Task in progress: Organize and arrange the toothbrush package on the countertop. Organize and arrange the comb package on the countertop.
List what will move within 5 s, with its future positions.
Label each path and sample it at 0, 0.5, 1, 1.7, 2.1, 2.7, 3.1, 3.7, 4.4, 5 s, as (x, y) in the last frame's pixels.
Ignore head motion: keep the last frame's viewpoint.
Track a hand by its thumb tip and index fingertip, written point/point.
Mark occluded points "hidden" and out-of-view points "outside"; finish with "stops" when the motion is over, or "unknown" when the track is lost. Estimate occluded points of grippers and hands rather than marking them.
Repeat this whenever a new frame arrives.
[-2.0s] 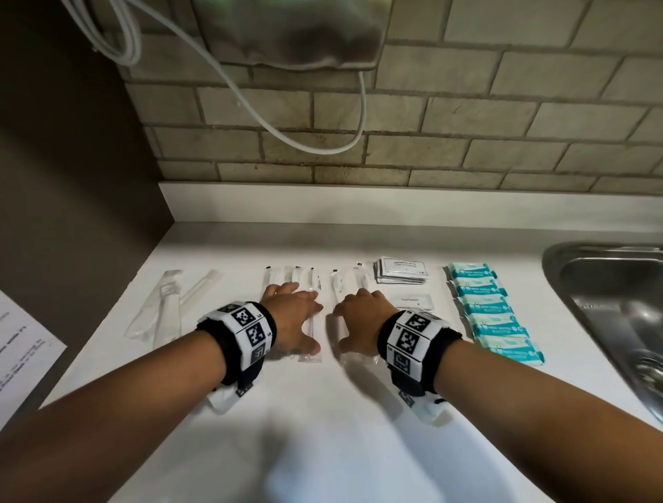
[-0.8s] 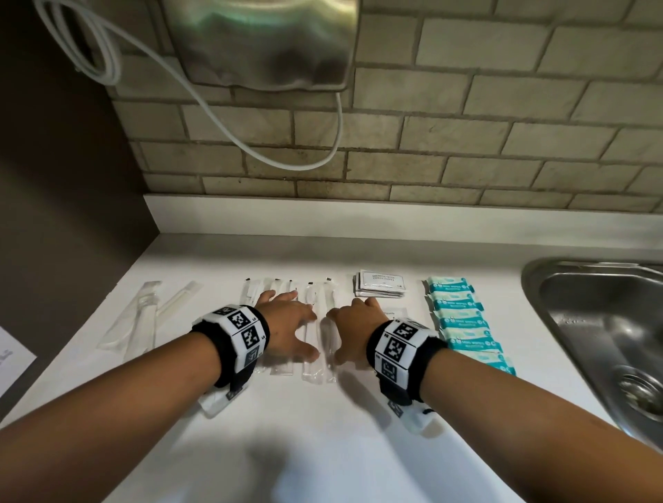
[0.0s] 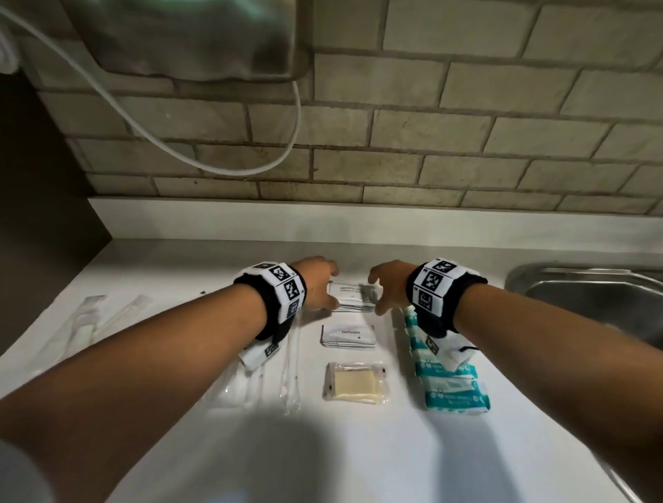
stack of white sachets: (354, 296) (351, 296) (349, 296) (344, 299) stops
wrapped white comb: (81, 337) (81, 337) (81, 337) (81, 337) (81, 337) (100, 348) (102, 325) (94, 298) (69, 365) (9, 380)
wrapped white comb: (62, 335) (62, 335) (62, 335) (62, 335) (62, 335) (65, 340) (82, 335) (88, 294) (107, 282) (105, 301)
left hand: (340, 303)/(334, 271) (337, 317)/(336, 295) (336, 315)/(332, 300) (205, 293)/(207, 269) (62, 372)/(55, 345) (60, 371)/(45, 360) (62, 368)/(63, 352) (79, 299)/(83, 296) (94, 275)/(102, 273) (95, 285)/(103, 285)
right hand: (376, 310)/(374, 279) (361, 315)/(361, 296) (360, 314)/(360, 303) (248, 301)/(250, 266) (42, 385)/(92, 369) (111, 380)/(112, 374) (129, 350)/(127, 354) (133, 311)/(129, 312) (124, 340)/(140, 336) (116, 370)/(139, 348)

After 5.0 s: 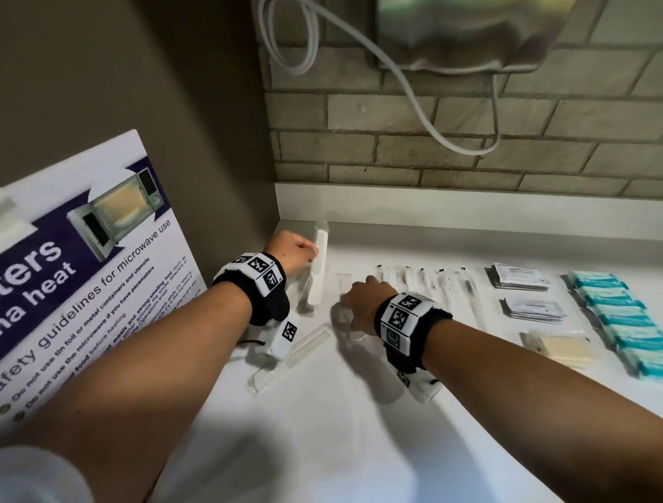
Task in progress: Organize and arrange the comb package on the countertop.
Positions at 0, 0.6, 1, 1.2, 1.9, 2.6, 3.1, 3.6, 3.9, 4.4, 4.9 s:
wrapped white comb: (318, 264) (313, 285) (309, 290) (309, 292) (301, 290) (309, 295) (309, 299) (310, 298) (306, 299) (297, 298) (297, 297)
wrapped white comb: (290, 358) (290, 358) (280, 365) (293, 377) (329, 293) (331, 307) (328, 307) (325, 304) (315, 295) stops
left hand: (315, 250)/(317, 251) (325, 274)/(327, 276) (300, 310)/(293, 295) (298, 307)/(290, 293) (313, 309)/(299, 303) (311, 301)/(307, 300) (304, 301)/(300, 291) (322, 320)/(299, 310) (292, 295)/(295, 291) (277, 310)/(280, 302) (277, 310)/(278, 299)
right hand: (343, 320)/(348, 306) (353, 312)/(341, 301) (295, 358)/(297, 358) (310, 357)/(305, 359) (340, 272)/(324, 276) (342, 306)/(332, 302) (334, 336)/(331, 320) (326, 330)/(324, 328) (317, 310)/(317, 295) (298, 320)/(305, 315) (298, 320)/(306, 314)

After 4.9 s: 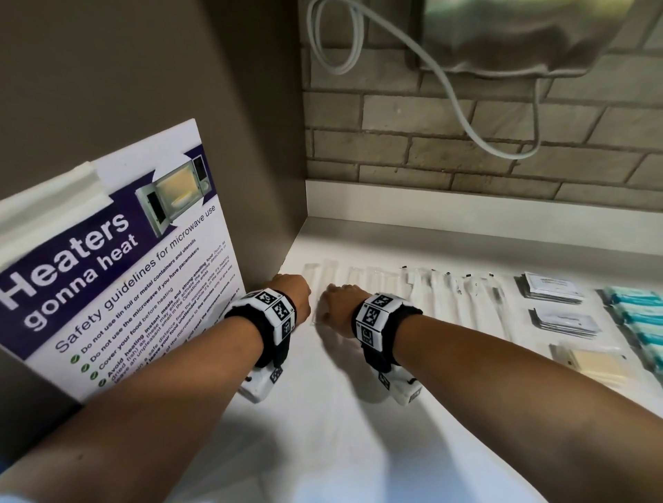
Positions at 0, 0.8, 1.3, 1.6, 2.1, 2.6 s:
wrapped white comb: (356, 281) (356, 281) (373, 291) stops
left hand: (302, 302)/(303, 292) (326, 314)/(326, 293) (338, 308)/(341, 288) (346, 317)/(348, 297) (367, 320)/(367, 294) (371, 329)/(368, 301)
right hand: (322, 314)/(330, 309) (338, 317)/(347, 314) (352, 305)/(362, 291) (356, 316)/(370, 310) (384, 324)/(392, 310) (383, 326)/(391, 316)

